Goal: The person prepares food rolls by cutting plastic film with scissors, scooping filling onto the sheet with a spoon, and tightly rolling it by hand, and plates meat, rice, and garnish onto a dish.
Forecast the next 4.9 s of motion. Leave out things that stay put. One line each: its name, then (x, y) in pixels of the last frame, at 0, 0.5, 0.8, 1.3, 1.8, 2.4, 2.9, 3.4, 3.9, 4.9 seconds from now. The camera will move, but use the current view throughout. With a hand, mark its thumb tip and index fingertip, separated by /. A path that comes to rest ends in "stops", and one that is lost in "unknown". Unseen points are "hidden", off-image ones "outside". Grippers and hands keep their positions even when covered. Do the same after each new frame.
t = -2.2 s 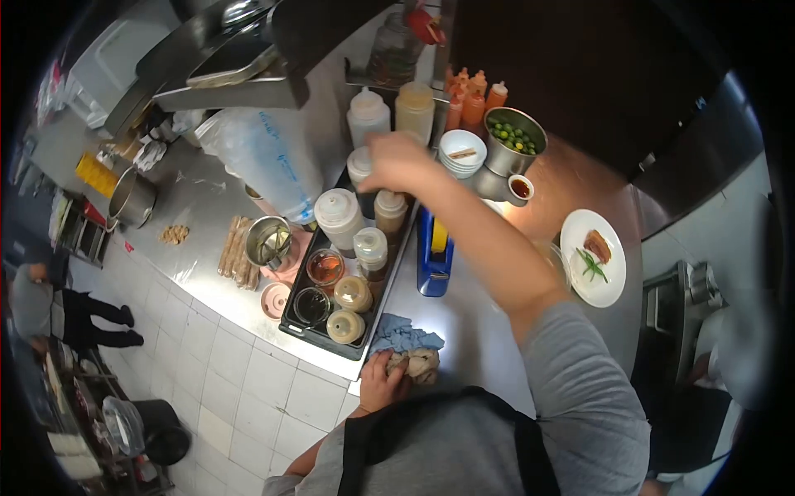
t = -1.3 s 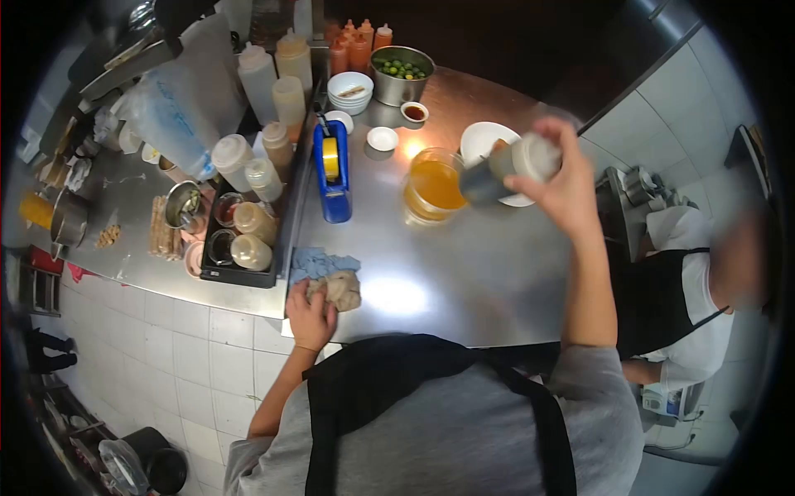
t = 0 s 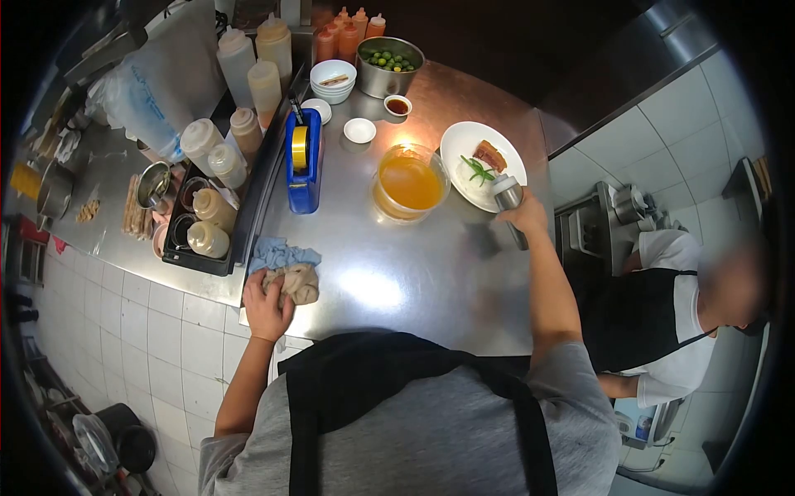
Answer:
squeeze bottle of dark sauce with white cap: (513, 211) (511, 205) (513, 200) (388, 55) (211, 104) (220, 112) stops
tall squeeze bottle of brown sauce: (275, 47) (275, 47) (275, 47) (275, 47) (275, 47) (271, 42) (377, 1) (407, 104) (417, 99) (334, 13)
right hand: (501, 219)/(521, 193) (502, 216)/(519, 191) (501, 207)/(519, 184) (380, 43)/(395, 25) (210, 115)/(215, 81) (257, 57)/(285, 28) (371, 24)/outside (404, 104)/(396, 100) (414, 100)/(408, 98) (340, 20)/(368, 3)

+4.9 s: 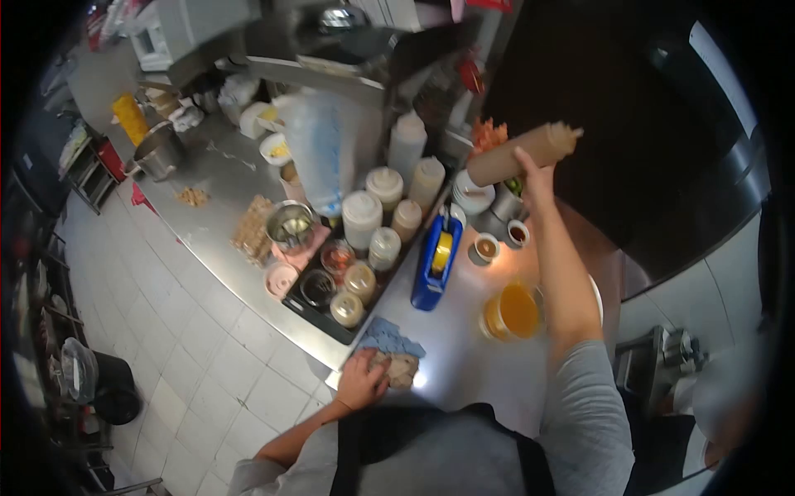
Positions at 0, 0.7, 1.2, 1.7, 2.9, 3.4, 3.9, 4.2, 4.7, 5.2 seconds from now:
tall squeeze bottle of brown sauce: (522, 154) (430, 146) (430, 146) (430, 146) hidden hidden hidden hidden hidden hidden
white paper order slips: (387, 2) (387, 2) (387, 2) outside (102, 127) (163, 107) (193, 118) (183, 115) stops
left hand: (386, 379)/(388, 361) (384, 385)/(385, 365) (315, 420)/(305, 404) (260, 471)/(251, 469) (110, 248)/(111, 238) (159, 106)/(165, 100) (188, 120)/(192, 107) (149, 116)/(152, 108) (142, 195)/(142, 187) (124, 200)/(121, 195)
right hand: (515, 154)/(534, 141) outside (305, 25)/(333, 6) (301, 21)/outside (105, 137)/(98, 134) (152, 151)/(155, 140) (178, 203)/(183, 192) (184, 218)/(187, 212) (171, 176)/(173, 175) (152, 152)/(157, 150)

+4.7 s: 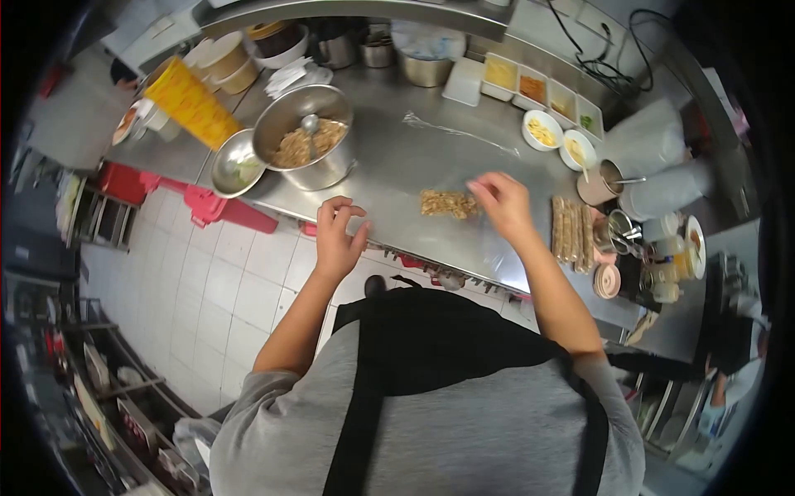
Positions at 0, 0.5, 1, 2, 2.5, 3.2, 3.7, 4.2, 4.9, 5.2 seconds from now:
metal spoon: (309, 130) (309, 108) (308, 84) (338, 132) (332, 138) (316, 115) (291, 134) (300, 157) (495, 184) (503, 212)
left hand: (367, 227)/(364, 215) (313, 250)/(304, 242) (310, 155)/(305, 140) (288, 174)/(277, 170) (288, 175)/(276, 172) (276, 177)/(249, 156) (278, 172)/(253, 153) (281, 171)/(256, 152) (315, 213)/(306, 196) (362, 204)/(358, 182)
right hand: (471, 190)/(474, 188) (308, 142)/(313, 137) (318, 79)/(315, 75) (320, 131)/(322, 134) (322, 112)/(317, 117) (311, 103)/(311, 105) (285, 117)/(284, 116) (300, 134)/(296, 134) (519, 202)/(515, 196) (519, 224)/(516, 219)

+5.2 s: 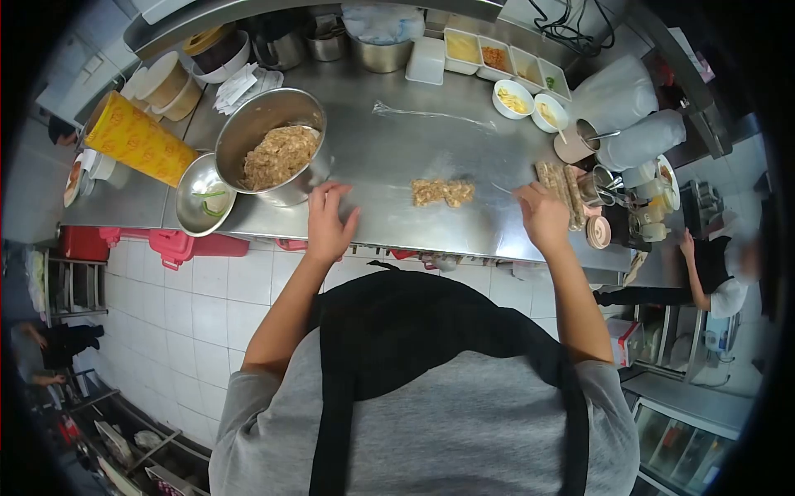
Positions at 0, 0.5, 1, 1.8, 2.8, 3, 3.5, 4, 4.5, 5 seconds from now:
metal spoon: (494, 187) (477, 203) (485, 184) (464, 193) (455, 182) (448, 180) (494, 190) (474, 188) (455, 185) (483, 197)
left hand: (355, 210)/(348, 188) (362, 203)/(355, 183) (361, 203)/(354, 185) (361, 204)/(354, 185) (363, 205)/(355, 186) (362, 205)/(355, 187) (672, 452)/(681, 446) (615, 263)/(635, 271) (332, 254)/(329, 252) (336, 241)/(331, 236)
right hand: (520, 199)/(515, 194) (518, 222)/(514, 218) (519, 206)/(513, 201) (502, 211)/(497, 207) (492, 200)/(486, 197) (491, 195)/(485, 193) (526, 208)/(522, 203) (524, 212)/(520, 207) (501, 204)/(493, 199) (524, 218)/(516, 212)

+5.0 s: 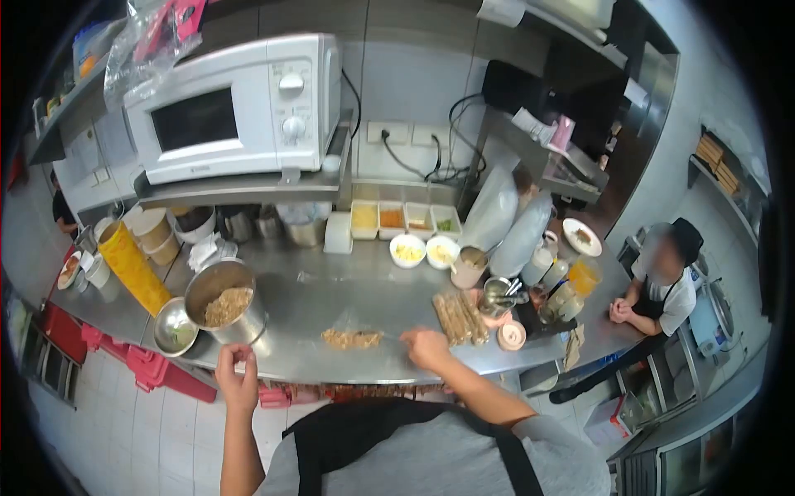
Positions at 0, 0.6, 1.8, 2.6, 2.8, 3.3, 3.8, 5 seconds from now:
metal spoon: (388, 336) (362, 341) (369, 327) (240, 301) (248, 298) stops
left hand: (249, 355)/(245, 351) (245, 355)/(241, 350) (227, 361)/(224, 358) (285, 396)/(286, 392) (296, 381)/(301, 385) (290, 370)/(291, 373) (288, 378)/(292, 381) (286, 318)/(290, 318)
right hand: (412, 342)/(405, 339) (393, 350)/(387, 346) (392, 335)/(386, 332) (254, 297)/(255, 295) (360, 346)/(370, 343) (354, 391)/(354, 382) (336, 387)/(334, 379) (393, 331)/(395, 330)

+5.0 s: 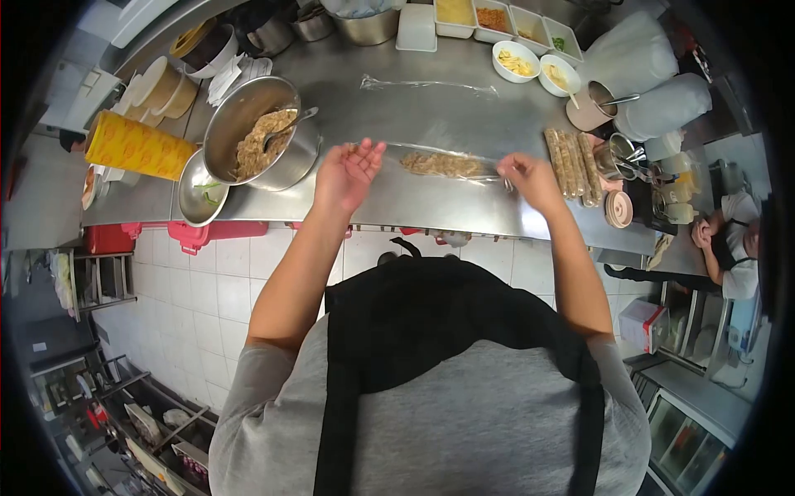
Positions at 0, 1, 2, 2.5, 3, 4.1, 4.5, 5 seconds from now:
sheet of clear plastic film: (437, 134) (435, 118) (433, 117) (434, 121) (432, 120) (436, 114) (437, 107) (440, 106)
log-shaped portion of minced filling: (443, 165) (446, 140) (435, 146) (448, 148) (434, 148) (439, 137) (441, 124) (440, 106)
left hand: (349, 146)/(354, 147) (445, 158)/(442, 131) (432, 159)/(431, 136) (451, 160)/(453, 138) (433, 154)/(435, 134) (428, 140)/(431, 126) (428, 126)/(431, 113) (426, 100)/(425, 93)
right hand: (499, 170)/(500, 167) (454, 148)/(451, 130) (444, 156)/(438, 137) (461, 158)/(460, 140) (453, 156)/(454, 140) (451, 139)/(442, 126) (446, 123)/(440, 112) (446, 104)/(442, 92)

